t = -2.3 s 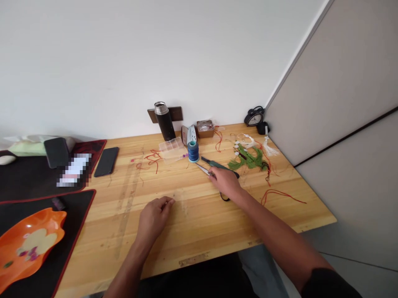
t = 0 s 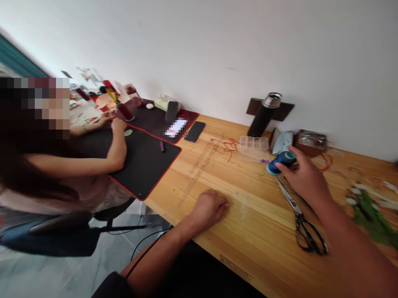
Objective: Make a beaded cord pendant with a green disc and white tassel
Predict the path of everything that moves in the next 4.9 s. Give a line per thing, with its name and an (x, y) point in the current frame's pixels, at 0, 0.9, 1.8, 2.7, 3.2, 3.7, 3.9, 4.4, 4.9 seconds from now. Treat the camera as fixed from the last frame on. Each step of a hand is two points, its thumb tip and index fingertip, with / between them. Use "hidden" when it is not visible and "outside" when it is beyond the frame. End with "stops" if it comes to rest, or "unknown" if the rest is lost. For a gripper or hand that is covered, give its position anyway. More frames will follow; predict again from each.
blue thread spool: (280, 163) (276, 162) (273, 162) stops
left hand: (225, 205)/(223, 211) (185, 184)/(185, 186) (149, 182)/(148, 188) unknown
right hand: (275, 162)/(285, 146) (277, 162)/(280, 147) stops

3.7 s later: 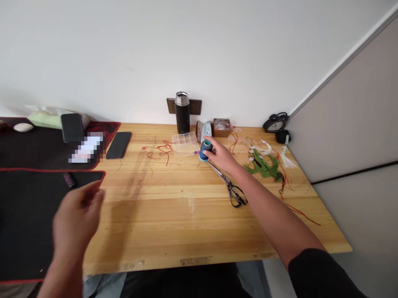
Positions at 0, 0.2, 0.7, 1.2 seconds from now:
left hand: (97, 193)/(94, 185) (156, 172)/(155, 167) (180, 164)/(180, 167) (181, 167)/(181, 168)

